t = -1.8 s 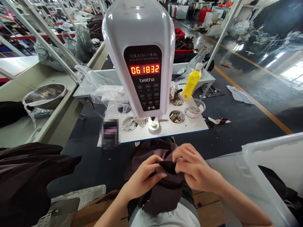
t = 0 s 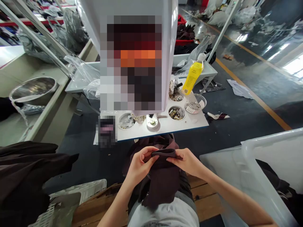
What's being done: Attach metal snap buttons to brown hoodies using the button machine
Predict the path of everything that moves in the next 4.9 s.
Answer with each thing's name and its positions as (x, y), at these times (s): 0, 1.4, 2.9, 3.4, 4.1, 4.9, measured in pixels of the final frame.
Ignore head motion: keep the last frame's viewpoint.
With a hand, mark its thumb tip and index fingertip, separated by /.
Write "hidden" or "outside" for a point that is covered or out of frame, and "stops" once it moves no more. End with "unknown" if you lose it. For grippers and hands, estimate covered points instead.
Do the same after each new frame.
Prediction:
brown zip hoodie: (160, 172) (162, 171) (160, 171) (158, 169) (152, 164) (153, 154)
left hand: (159, 156)/(158, 151) (157, 152)/(155, 148) (155, 152)/(154, 148) (148, 150)/(148, 148) (143, 139)/(145, 137) (147, 120)/(148, 124)
right hand: (167, 159)/(167, 161) (185, 135)/(183, 134) (176, 147)/(170, 146) (196, 119)/(196, 117) (159, 135)/(158, 134) (155, 118)/(158, 123)

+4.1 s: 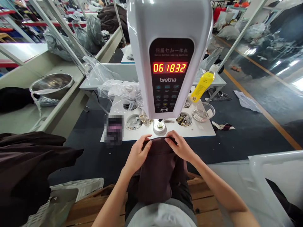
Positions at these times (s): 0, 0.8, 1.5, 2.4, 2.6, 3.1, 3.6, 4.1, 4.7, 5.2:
brown zip hoodie: (159, 169) (159, 158) (158, 159) (159, 161) (160, 160) (160, 163) (161, 164) (160, 166) (164, 180) (165, 173)
left hand: (151, 142)/(153, 140) (155, 123)/(156, 128) (156, 123)/(157, 126) (155, 125)/(158, 123) (155, 124)/(159, 124) (155, 126)/(158, 124) (155, 126)/(158, 124) (155, 127)/(158, 125) (152, 164)/(157, 164) (153, 170)/(154, 178)
right hand: (167, 140)/(166, 139) (164, 122)/(166, 128) (163, 122)/(161, 125) (164, 123)/(160, 121) (164, 123)/(160, 122) (164, 123)/(161, 122) (164, 124)/(160, 123) (164, 124)/(160, 123) (186, 161)/(181, 159) (190, 171)/(188, 178)

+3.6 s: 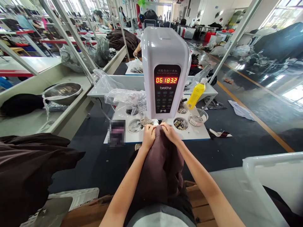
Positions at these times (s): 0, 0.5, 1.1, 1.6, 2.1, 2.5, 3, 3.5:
brown zip hoodie: (160, 164) (159, 165) (162, 174) (163, 168) (161, 170) (159, 176) (163, 184) (166, 183)
left hand: (155, 129)/(157, 127) (155, 129)/(157, 127) (152, 160)/(156, 159) (153, 164)/(154, 171) (145, 202)/(150, 174) (156, 204)/(159, 200) (156, 186)/(153, 165) (136, 168)/(140, 168)
right hand: (163, 127)/(159, 126) (163, 126)/(159, 126) (182, 157)/(178, 155) (186, 165)/(184, 171) (146, 203)/(143, 203) (161, 156)/(162, 154) (152, 175)/(149, 172) (175, 161)/(168, 163)

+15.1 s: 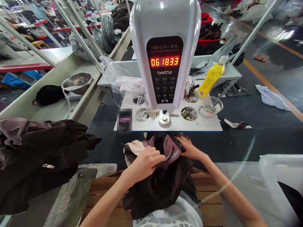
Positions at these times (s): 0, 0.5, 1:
brown zip hoodie with cream lining: (159, 173) (162, 178) (162, 182)
left hand: (158, 162)/(162, 162) (155, 219)/(155, 216) (130, 166)/(138, 163)
right hand: (178, 153)/(174, 138) (172, 159)/(165, 151) (205, 164)/(195, 157)

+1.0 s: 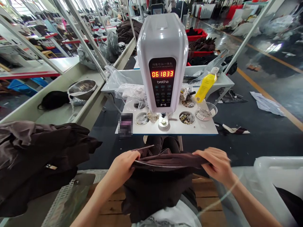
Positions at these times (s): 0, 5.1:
brown zip hoodie with cream lining: (161, 180) (163, 168)
left hand: (131, 166)/(139, 162) (148, 174)/(146, 188)
right hand: (200, 162)/(191, 157) (168, 202)/(164, 185)

